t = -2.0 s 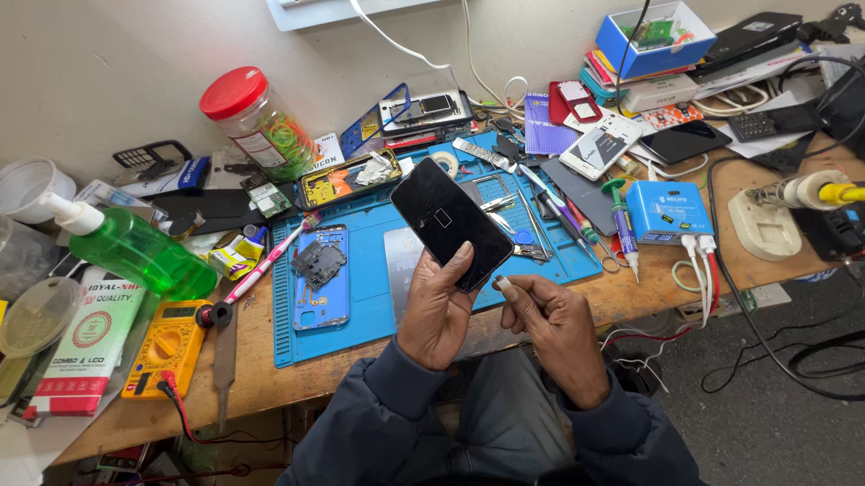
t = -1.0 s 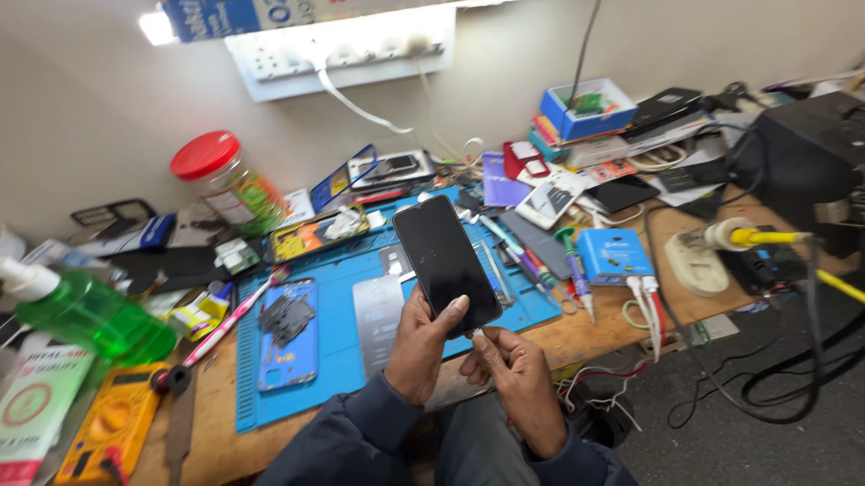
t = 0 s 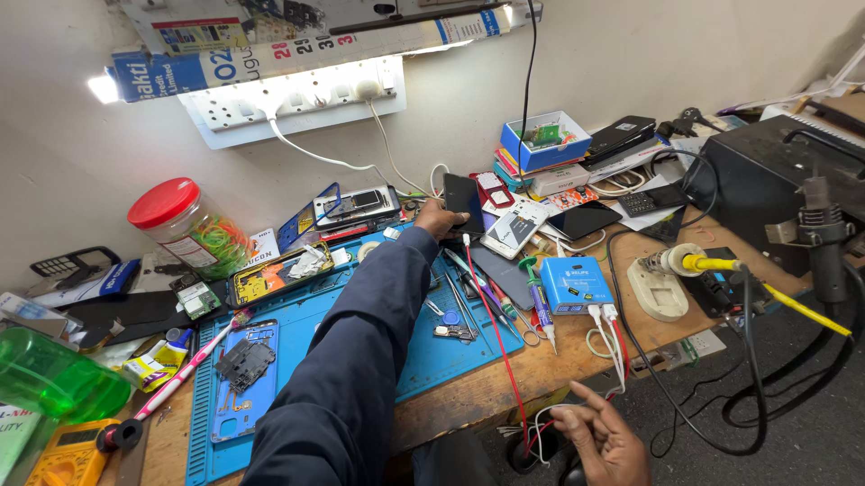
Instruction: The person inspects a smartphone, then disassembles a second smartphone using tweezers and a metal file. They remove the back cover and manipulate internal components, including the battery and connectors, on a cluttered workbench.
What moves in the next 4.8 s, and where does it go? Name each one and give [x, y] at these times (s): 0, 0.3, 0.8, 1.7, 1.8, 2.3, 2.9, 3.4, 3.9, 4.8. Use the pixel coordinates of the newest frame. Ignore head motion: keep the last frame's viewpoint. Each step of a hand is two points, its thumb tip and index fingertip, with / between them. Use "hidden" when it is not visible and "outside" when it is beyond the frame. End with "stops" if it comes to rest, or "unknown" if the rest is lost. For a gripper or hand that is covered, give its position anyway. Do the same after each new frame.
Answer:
black smartphone: [464, 205] [464, 221] [444, 214] stops
red charging cable with white plugs: [511, 371] [513, 371] [500, 318] stops
backless smartphone with PRO-printed screen film: [299, 381] [299, 381] [299, 381] [260, 363] [249, 329] [264, 289] [265, 290] [265, 291] [263, 289] [278, 277]
left hand: [469, 217]/[467, 212] [469, 228]/[443, 221] [315, 391]/[304, 344] [311, 388]/[287, 341] [300, 337]/[273, 297] [314, 271]/[326, 264] [319, 276]/[333, 271] [320, 276]/[334, 270] [303, 270]/[322, 264] [304, 282]/[366, 272]
right hand: [572, 417]/[575, 391] [570, 417]/[572, 387] [391, 395]/[397, 351] [345, 345]/[360, 288] [350, 318]/[366, 261] [355, 277]/[343, 276] [349, 292]/[346, 293] [350, 292]/[348, 293] [353, 281]/[344, 287] [382, 259]/[376, 244]

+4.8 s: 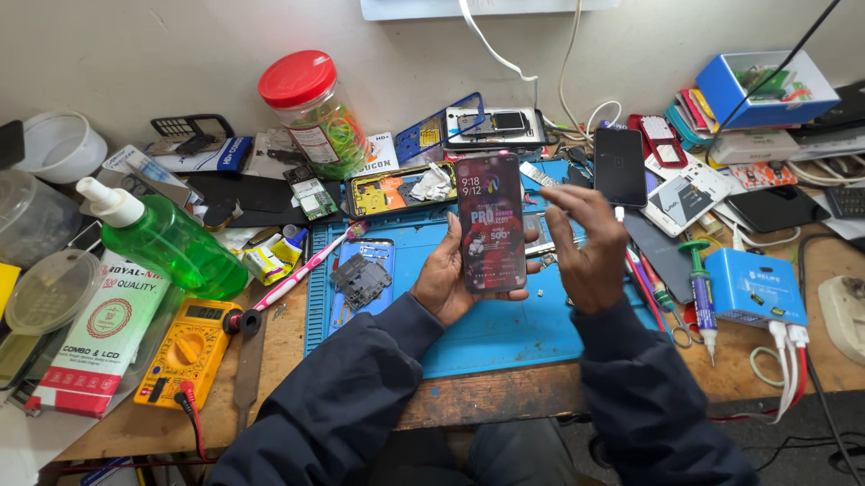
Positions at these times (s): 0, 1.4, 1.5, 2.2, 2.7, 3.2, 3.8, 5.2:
backless smartphone with PRO-printed screen film: [491, 224] [486, 223] [487, 224] [479, 219] [471, 217] [475, 217] [489, 226] [467, 217]
left hand: [445, 215]/[515, 219] [448, 216]/[502, 216] [449, 216]/[503, 217] [441, 213]/[496, 213] [432, 211]/[497, 210] [435, 209]/[505, 213] [448, 213]/[516, 219] [431, 209]/[486, 205]
right hand: [552, 211]/[549, 192] [494, 277]/[480, 242] [490, 278]/[479, 243] [482, 294]/[471, 268] [513, 273]/[498, 249] [543, 255]/[522, 228] [543, 245]/[531, 214] [490, 289]/[481, 272]

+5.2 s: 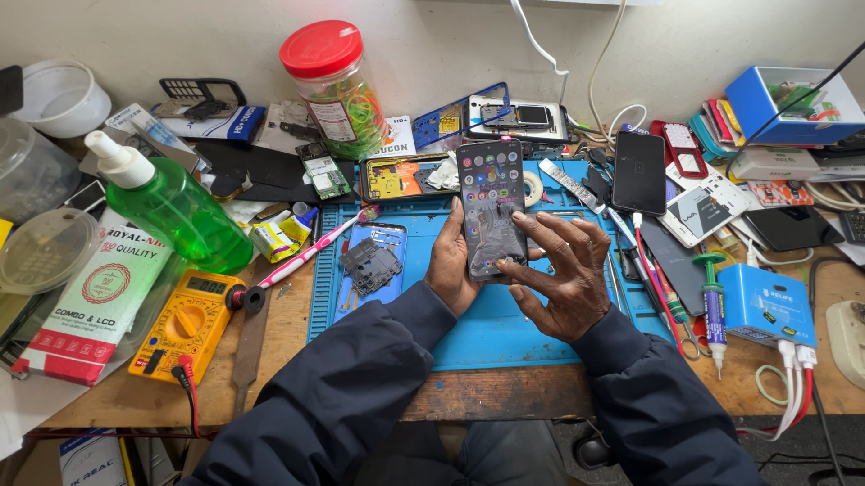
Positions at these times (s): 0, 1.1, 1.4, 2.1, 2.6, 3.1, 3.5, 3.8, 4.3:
backless smartphone with PRO-printed screen film: [492, 211] [504, 218] [506, 224] [519, 230] [526, 231] [484, 202] [471, 193] [476, 194] [493, 208]
left hand: [452, 200]/[508, 200] [469, 204]/[517, 205] [470, 212]/[514, 208] [484, 215]/[535, 223] [496, 217]/[538, 221] [446, 192]/[499, 190] [431, 186]/[497, 186] [436, 191]/[497, 187] [455, 202]/[511, 197]
right hand: [508, 287]/[500, 269] [505, 271]/[503, 232] [515, 254]/[514, 209] [535, 243]/[540, 189] [521, 240]/[534, 179] [482, 299]/[477, 264] [483, 297]/[480, 256] [480, 291]/[478, 238] [482, 286]/[488, 227]

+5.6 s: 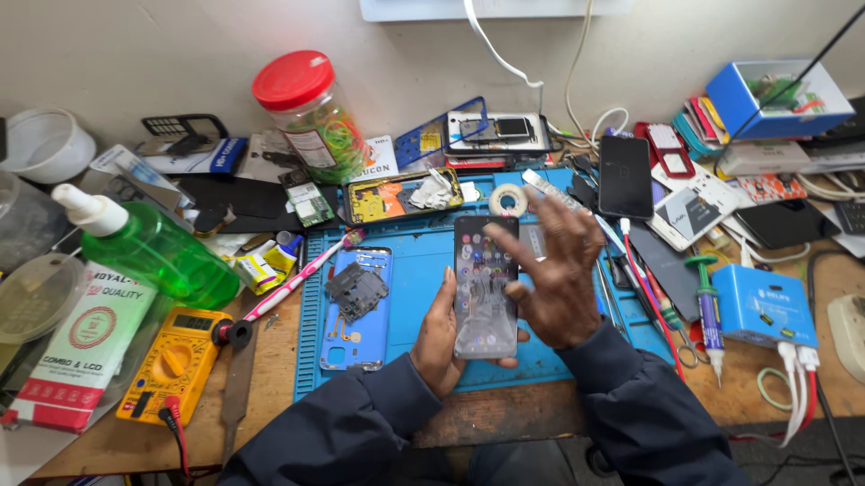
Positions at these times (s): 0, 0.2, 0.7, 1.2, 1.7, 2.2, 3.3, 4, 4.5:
backless smartphone with PRO-printed screen film: [485, 286] [487, 288] [484, 284] [452, 256] [447, 252] stops
left hand: [446, 270]/[508, 278] [450, 271]/[510, 280] [442, 264]/[510, 275] [413, 250]/[458, 243] [402, 247]/[471, 245] [395, 248]/[466, 242] [402, 245]/[462, 240] stops
right hand: [498, 291]/[487, 227] [492, 298]/[476, 235] [525, 280]/[511, 223] [468, 381]/[446, 324] [515, 339]/[489, 293] [494, 349]/[474, 303] [479, 367]/[460, 308] [480, 353]/[462, 301] [482, 362]/[461, 309]

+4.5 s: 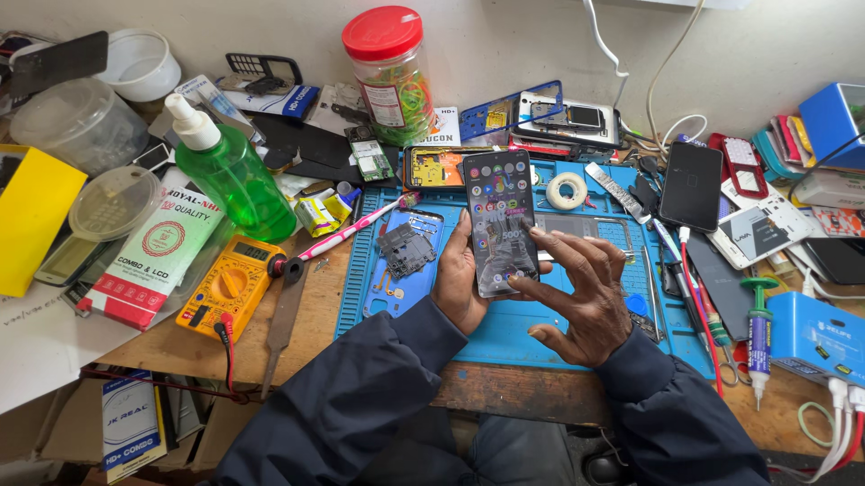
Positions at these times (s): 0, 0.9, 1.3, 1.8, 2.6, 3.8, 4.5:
backless smartphone with PRO-printed screen film: [501, 223] [499, 221] [504, 220] [501, 225] [524, 241] [506, 230] [536, 237]
left hand: [460, 210]/[526, 217] [458, 213]/[524, 220] [463, 215]/[515, 215] [461, 214]/[527, 219] [483, 217]/[549, 241] [467, 214]/[534, 226] [509, 222]/[548, 235]
right hand: [527, 333]/[511, 281] [529, 329]/[517, 285] [517, 343]/[499, 291] [556, 314]/[536, 258] [578, 272]/[591, 206] [550, 326]/[534, 281] [552, 255]/[542, 254]

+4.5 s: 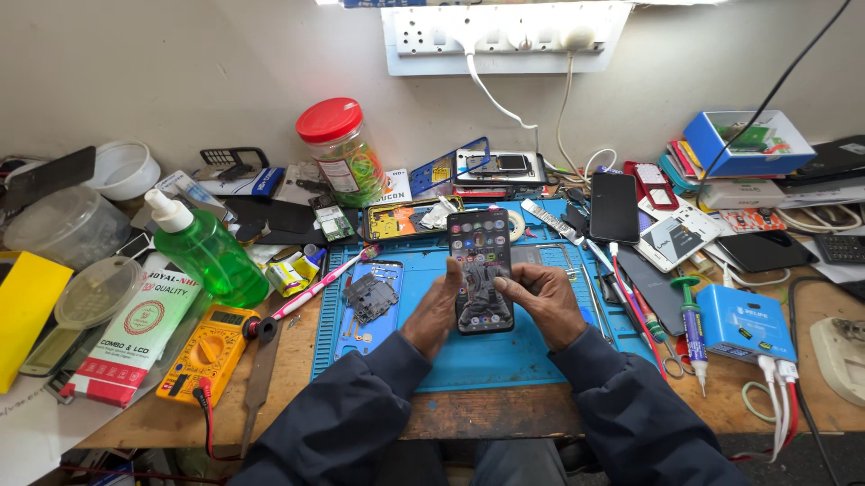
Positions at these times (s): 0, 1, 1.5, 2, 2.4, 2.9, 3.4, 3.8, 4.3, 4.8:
backless smartphone with PRO-printed screen film: [481, 270] [483, 288] [482, 289] [481, 289] [478, 287] [479, 270] [488, 284] [487, 285] [487, 288] [461, 264]
left hand: [451, 259]/[492, 267] [482, 264]/[477, 247] [481, 265]/[477, 249] [481, 265]/[477, 247] [480, 262]/[474, 246] [472, 246]/[448, 215] [445, 258]/[501, 254] [449, 250]/[506, 252] [457, 249]/[508, 260] [413, 240]/[482, 235]
right hand: [499, 284]/[492, 285] [509, 286]/[503, 286] [508, 288]/[503, 289] [508, 288]/[502, 289] [510, 284]/[503, 283] [499, 287]/[497, 269] [519, 253]/[512, 233] [513, 260]/[498, 238] [512, 262]/[494, 237] [519, 312]/[516, 300]

